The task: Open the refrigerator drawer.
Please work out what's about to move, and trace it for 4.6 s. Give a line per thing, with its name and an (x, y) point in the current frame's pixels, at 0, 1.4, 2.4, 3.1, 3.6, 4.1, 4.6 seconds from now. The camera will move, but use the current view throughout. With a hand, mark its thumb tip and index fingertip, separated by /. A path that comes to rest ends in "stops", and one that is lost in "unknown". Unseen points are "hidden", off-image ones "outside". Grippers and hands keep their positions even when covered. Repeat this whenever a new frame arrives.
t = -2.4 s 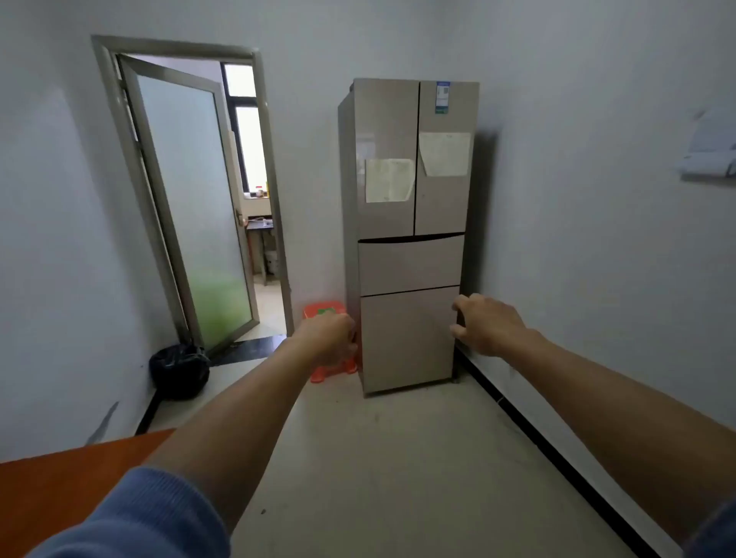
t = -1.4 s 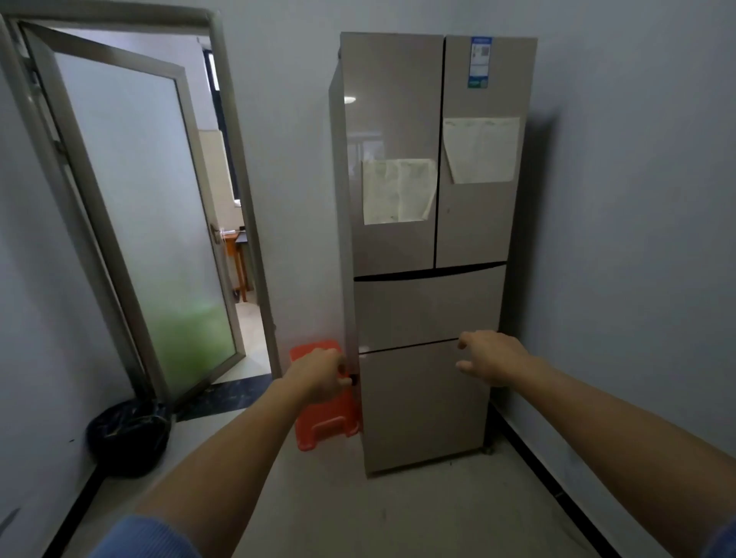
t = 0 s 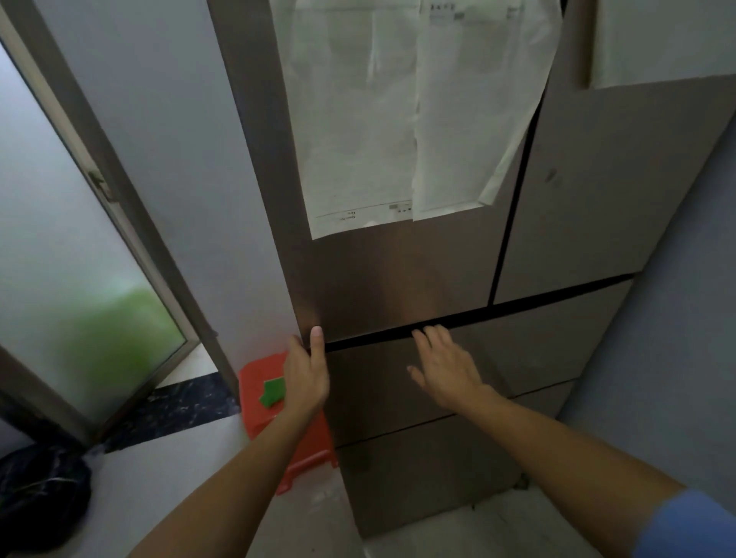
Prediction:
middle refrigerator door: (471, 366) (682, 537) outside (679, 374) stops
clear plastic refrigerator drawer: hidden (440, 340) (440, 340) (440, 340) (440, 340) (449, 342) (469, 366)
left hand: (314, 327)/(315, 344) (640, 514)/(610, 520) outside (545, 407)/(544, 420) (397, 357)/(404, 364) (375, 343)/(391, 337) (383, 380)/(407, 388)
right hand: (407, 362)/(416, 328) outside outside (668, 398)/(656, 379) (533, 327)/(522, 337) (514, 308)/(501, 304) (553, 342)/(537, 348)

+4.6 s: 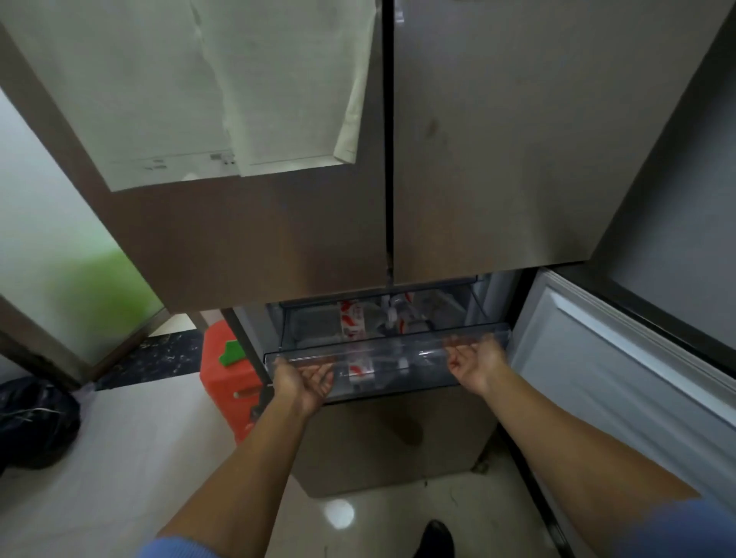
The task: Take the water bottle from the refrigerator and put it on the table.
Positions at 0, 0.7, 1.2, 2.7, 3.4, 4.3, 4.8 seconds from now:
clear plastic refrigerator drawer: (385, 351) (397, 382) (384, 391) stops
water bottle with red label: hidden (353, 374) (352, 373) (419, 383) (430, 360) hidden hidden
water bottle with red label: hidden (347, 346) (347, 346) (307, 358) (282, 402) hidden hidden
left hand: (281, 358)/(316, 367) (296, 436)/(324, 432) (318, 437)/(319, 457) (352, 361)/(358, 338) (238, 351)/(213, 371) unknown
right hand: (483, 334)/(461, 339) (512, 399)/(491, 405) (425, 350)/(423, 362) (454, 338)/(467, 354) (426, 305)/(444, 303) unknown

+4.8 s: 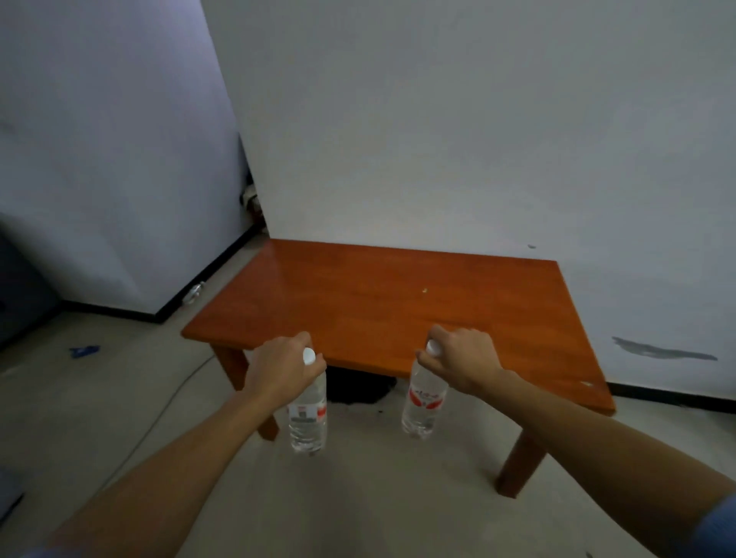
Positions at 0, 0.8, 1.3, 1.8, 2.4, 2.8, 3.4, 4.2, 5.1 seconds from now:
water bottle with red label: (425, 394) (314, 249) (291, 220) (289, 219) (285, 223) (285, 223) hidden hidden hidden
water bottle with red label: (307, 408) (258, 255) (265, 225) (274, 221) (267, 222) (267, 222) hidden hidden hidden
left hand: (322, 354)/(304, 360) (263, 232)/(255, 232) (267, 212)/(268, 210) (277, 210)/(280, 205) (287, 195)/(289, 194) (365, 233)/(367, 232) (650, 375)/(658, 373) unknown
right hand: (414, 347)/(434, 345) (307, 229)/(318, 227) (289, 205)/(297, 203) (289, 210)/(292, 203) (309, 208)/(316, 201) (385, 251)/(400, 245) (689, 451)/outside unknown

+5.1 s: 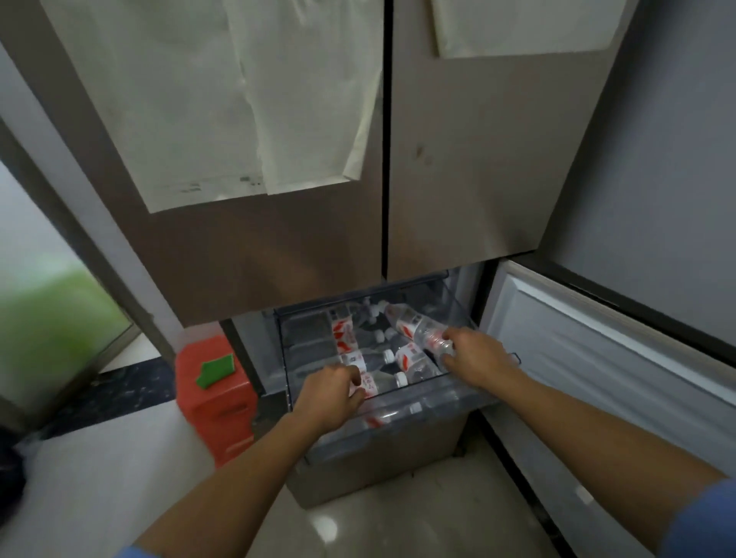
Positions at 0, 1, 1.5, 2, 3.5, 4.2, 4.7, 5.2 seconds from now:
water bottle with red label: (420, 330) (402, 341) (342, 372) (322, 368) outside hidden hidden hidden
left hand: (365, 386)/(360, 380) (343, 322)/(340, 334) (275, 350)/(281, 370) (267, 351)/(269, 370) outside unknown
right hand: (441, 356)/(444, 335) (425, 364)/(404, 325) (384, 326)/(388, 339) (367, 320)/(370, 316) outside/(307, 555) unknown

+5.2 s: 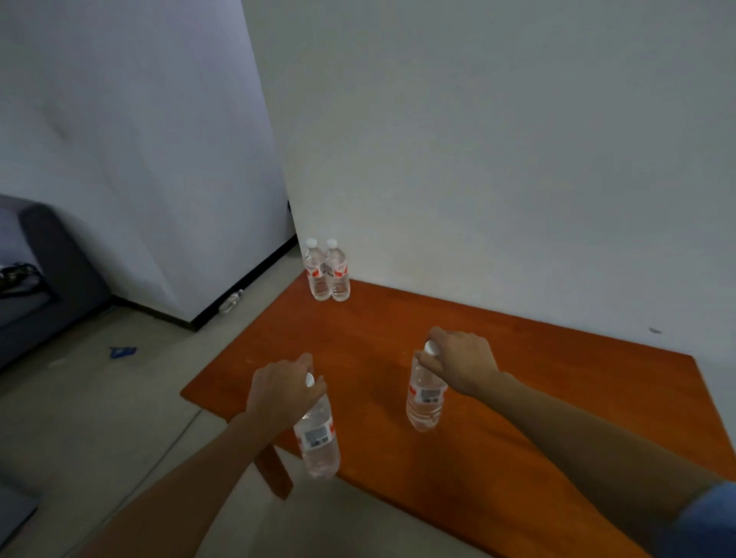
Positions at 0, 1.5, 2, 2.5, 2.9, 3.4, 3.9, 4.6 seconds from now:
water bottle with red label: (316, 431) (305, 256) (292, 250) hidden hidden hidden hidden hidden
water bottle with red label: (427, 391) (326, 250) (311, 249) hidden hidden hidden hidden hidden
left hand: (323, 373)/(307, 377) (318, 253)/(323, 243) (366, 277)/(370, 274) outside unknown
right hand: (415, 349)/(434, 346) (345, 261)/(357, 247) (399, 300)/(420, 290) outside unknown

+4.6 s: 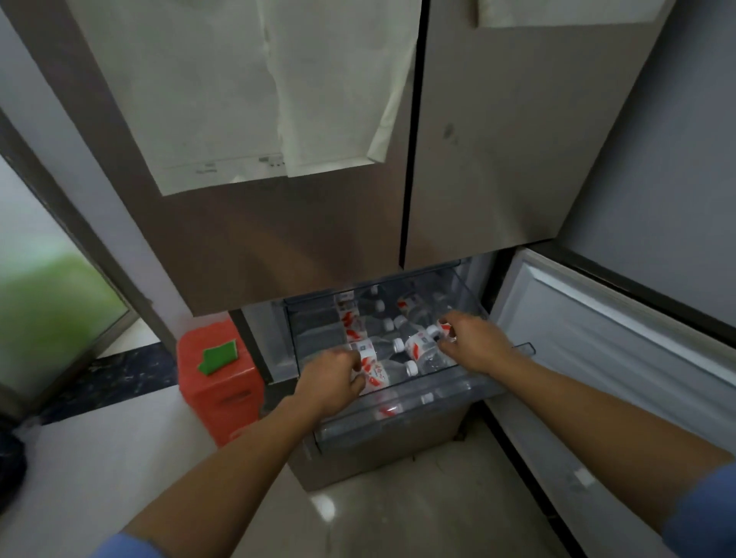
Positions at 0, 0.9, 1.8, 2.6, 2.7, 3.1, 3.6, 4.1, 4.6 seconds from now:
water bottle with red label: hidden hidden (468, 345) (453, 331) (451, 321) (428, 382) outside hidden hidden
water bottle with red label: (370, 376) (370, 376) (355, 385) (353, 357) (360, 342) (327, 473) hidden hidden hidden
left hand: (364, 371)/(359, 365) (345, 369)/(335, 367) (411, 370)/(407, 363) (359, 313)/(342, 306) (353, 296)/(334, 297) (291, 404)/(259, 428) unknown
right hand: (437, 340)/(444, 329) (404, 347)/(398, 321) (472, 312)/(490, 311) (440, 301)/(454, 296) (438, 287)/(452, 283) (396, 335)/(407, 322) unknown

